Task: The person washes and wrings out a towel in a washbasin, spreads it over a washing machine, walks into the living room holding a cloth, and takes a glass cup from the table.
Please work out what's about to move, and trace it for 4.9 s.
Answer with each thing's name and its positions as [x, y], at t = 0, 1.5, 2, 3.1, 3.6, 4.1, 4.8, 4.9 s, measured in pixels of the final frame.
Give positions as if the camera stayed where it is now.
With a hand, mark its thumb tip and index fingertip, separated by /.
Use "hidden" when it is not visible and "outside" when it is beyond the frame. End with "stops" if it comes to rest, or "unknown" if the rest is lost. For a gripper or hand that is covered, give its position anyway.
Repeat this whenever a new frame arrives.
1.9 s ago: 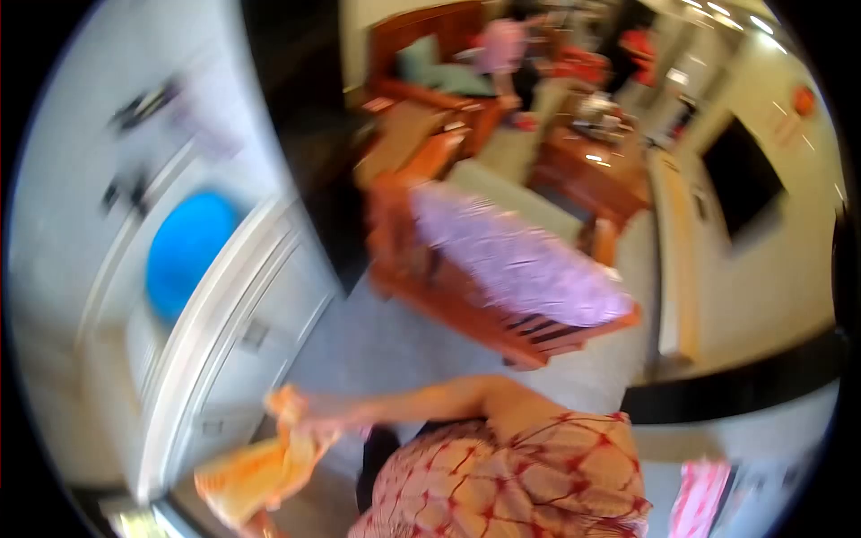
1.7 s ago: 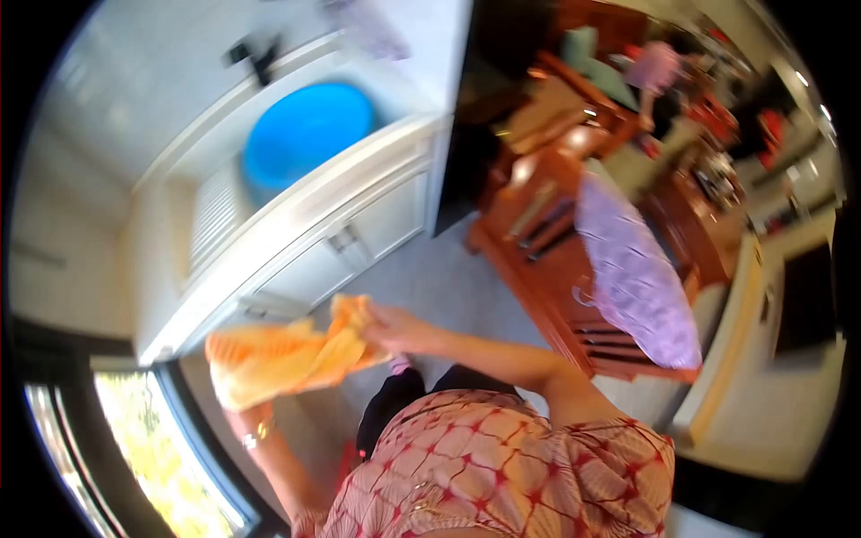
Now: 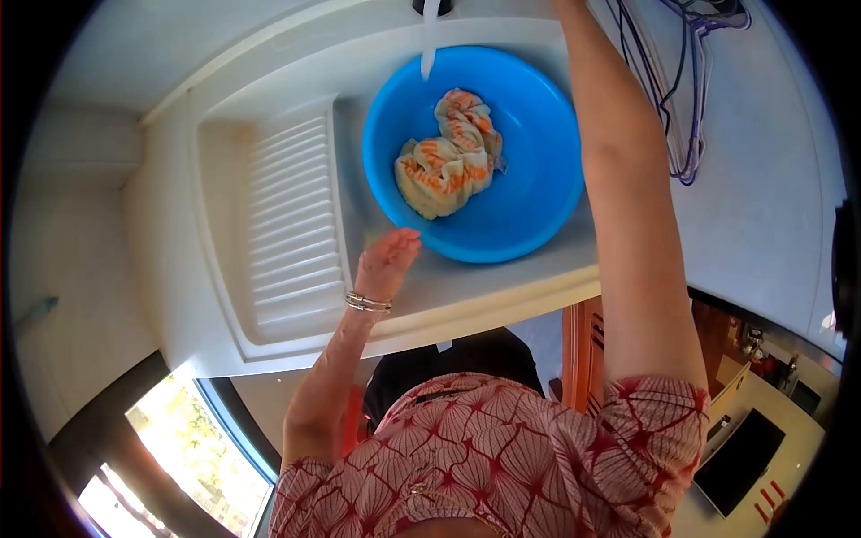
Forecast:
orange and cream towel: [448, 159] [428, 165] [472, 225] [477, 300] [432, 257] [444, 220] [383, 160] [388, 161]
left hand: [413, 242]/[413, 231] [395, 163]/[389, 141] [437, 147]/[458, 132] [454, 274]/[467, 262] [318, 244]/[337, 206] [233, 124]/[250, 113] [302, 92]/[310, 92] [310, 100]/[320, 100]
right hand: outside [454, 114]/[462, 106] [465, 167]/[457, 136] [487, 287]/[471, 259] [452, 261]/[448, 236] [575, 211]/[559, 181] [402, 104]/[399, 108] [419, 73]/[412, 81]

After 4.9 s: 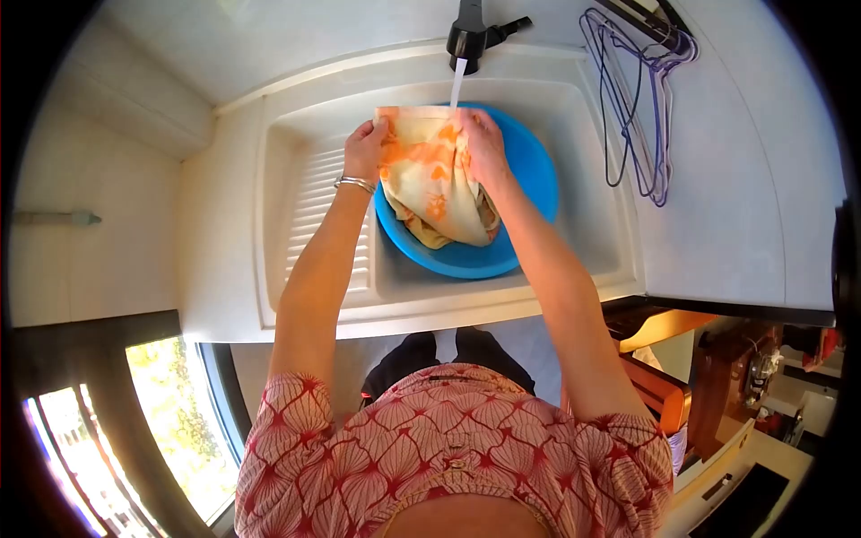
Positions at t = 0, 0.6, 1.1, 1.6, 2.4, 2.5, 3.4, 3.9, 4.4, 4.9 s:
orange and cream towel: [433, 175] [458, 202] [453, 189] [473, 187] [461, 173] [449, 162] [484, 161] [468, 184] [461, 159] [425, 131]
left hand: [384, 119]/[390, 121] [448, 95]/[463, 96] [403, 105]/[410, 100] [419, 143]/[438, 139] [436, 151]/[439, 138] [435, 155]/[437, 143] [458, 156]/[464, 144] [435, 135]/[448, 120] [425, 133]/[441, 127] [473, 195]/[472, 163]
right hand: [463, 111]/[457, 118] [432, 95]/[444, 81] [429, 104]/[436, 101] [412, 127]/[423, 139] [410, 120]/[416, 121] [390, 133]/[399, 135] [432, 123]/[437, 136] [436, 114]/[444, 123] [479, 102]/[479, 110] [491, 9]/[486, 27]

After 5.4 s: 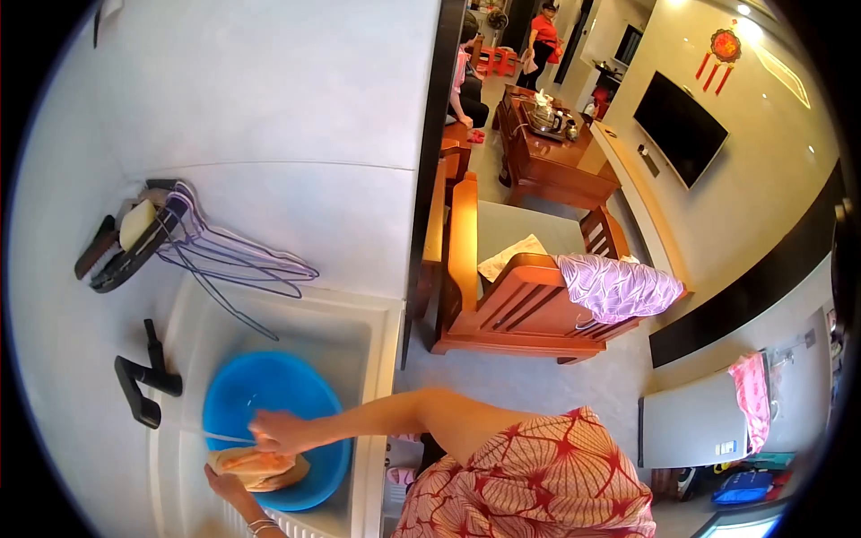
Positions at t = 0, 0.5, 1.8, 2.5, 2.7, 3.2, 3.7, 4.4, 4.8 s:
orange and cream towel: [258, 468] [273, 447] [279, 451] [274, 471] [277, 462] [252, 466] [268, 438] [259, 452] [259, 454]
left hand: [223, 462]/[210, 455] [231, 437]/[228, 434] [254, 474]/[255, 466] [270, 464]/[266, 457] [255, 460]/[253, 450] [242, 474]/[247, 449] [266, 455]/[254, 456] [269, 447]/[274, 442] [246, 463]/[250, 450]
right hand: [262, 443]/[263, 437] [323, 458]/[327, 458] [246, 434]/[235, 427] [256, 466]/[256, 463] [251, 468]/[250, 464] [268, 507]/[260, 500] [261, 405]/[253, 397] [256, 439]/[252, 434] [241, 452]/[244, 451]

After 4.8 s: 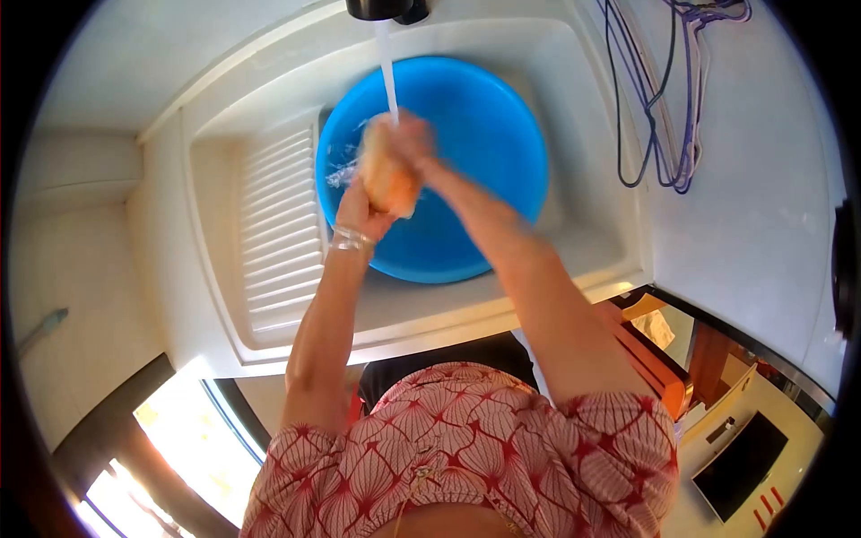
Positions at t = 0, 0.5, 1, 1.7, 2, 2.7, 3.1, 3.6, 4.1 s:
orange and cream towel: [387, 168] [387, 173] [377, 159] [384, 201] [392, 216] [397, 200] [400, 180] [376, 161] [342, 222]
left hand: [364, 160]/[384, 151] [374, 163]/[390, 151] [366, 165]/[407, 157] [359, 193]/[377, 173] [367, 205]/[383, 187] [358, 194]/[376, 178] [363, 179]/[370, 139] [361, 117]/[381, 97] [353, 136]/[389, 140]
right hand: [373, 143]/[376, 144] [333, 206]/[331, 198] [384, 174]/[382, 165] outside outside [439, 105]/[435, 84] [450, 150]/[453, 151] [385, 202]/[380, 215] [373, 257]/[306, 244]

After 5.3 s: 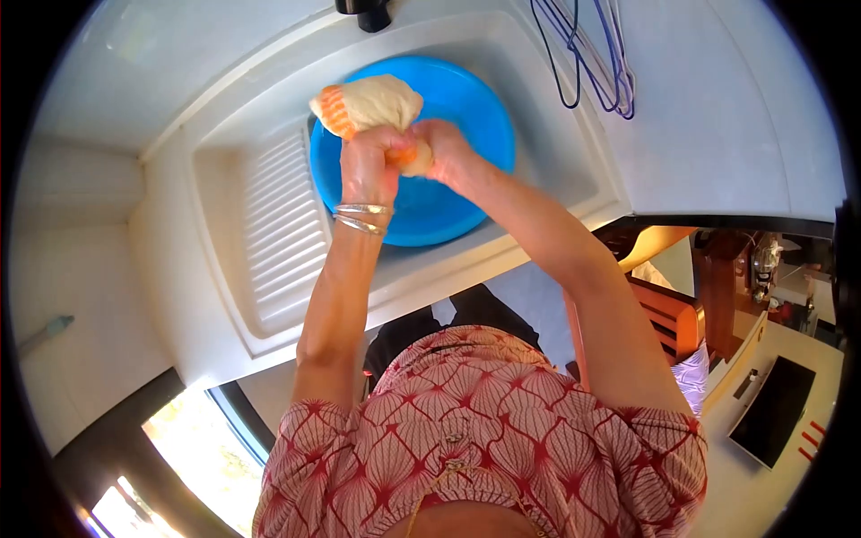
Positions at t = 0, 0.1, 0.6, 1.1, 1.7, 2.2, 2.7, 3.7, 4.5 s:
orange and cream towel: [377, 114] [383, 115] [391, 141] [407, 184] [393, 165] [409, 165] [403, 160] [371, 152] [394, 120]
left hand: [392, 128]/[385, 101] [389, 129]/[395, 108] [322, 116]/[359, 106] [389, 152]/[416, 158] [391, 120]/[430, 121] [391, 127]/[422, 127] [377, 136]/[393, 131] [312, 117]/[317, 109] [372, 155]/[396, 148]
right hand: [403, 126]/[395, 119] [399, 124]/[388, 122] [416, 152]/[391, 150] [392, 93]/[393, 99] [431, 105]/[405, 105] [481, 83]/[424, 83] [387, 84]/[407, 52] [409, 149]/[413, 130] [353, 45]/[362, 35]

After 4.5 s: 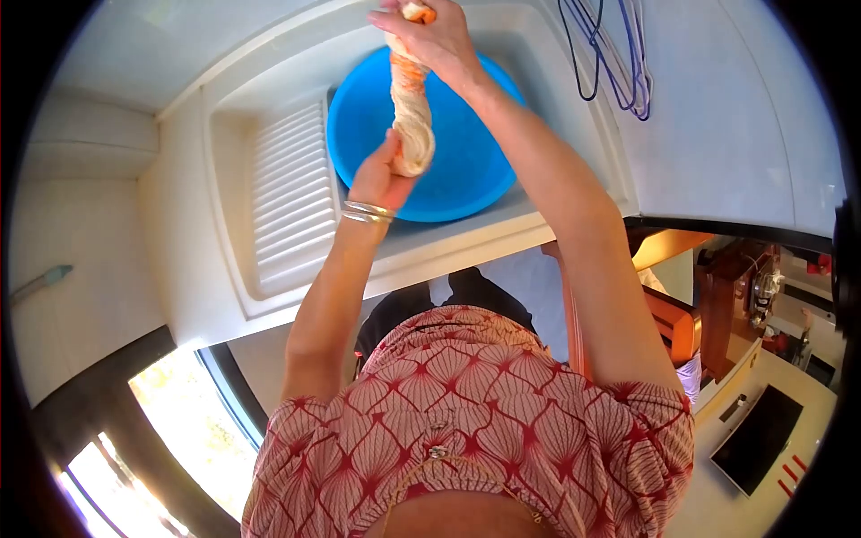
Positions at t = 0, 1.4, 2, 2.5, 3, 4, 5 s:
orange and cream towel: [410, 94] [400, 128] [423, 116] [423, 122] [410, 134] [458, 172] [462, 112]
left hand: [385, 128]/[409, 123] [335, 74]/[340, 76] [489, 189]/[497, 184] [491, 180]/[487, 180] [506, 156]/[510, 149] [402, 165]/[453, 151] [400, 112]/[384, 66]
right hand: [377, 17]/[386, 8] [448, 64]/[438, 58] [435, 41]/[432, 45] [420, 40]/[415, 46] [360, 83]/[355, 85] [290, 308]/[224, 243] [500, 21]/[488, 23]

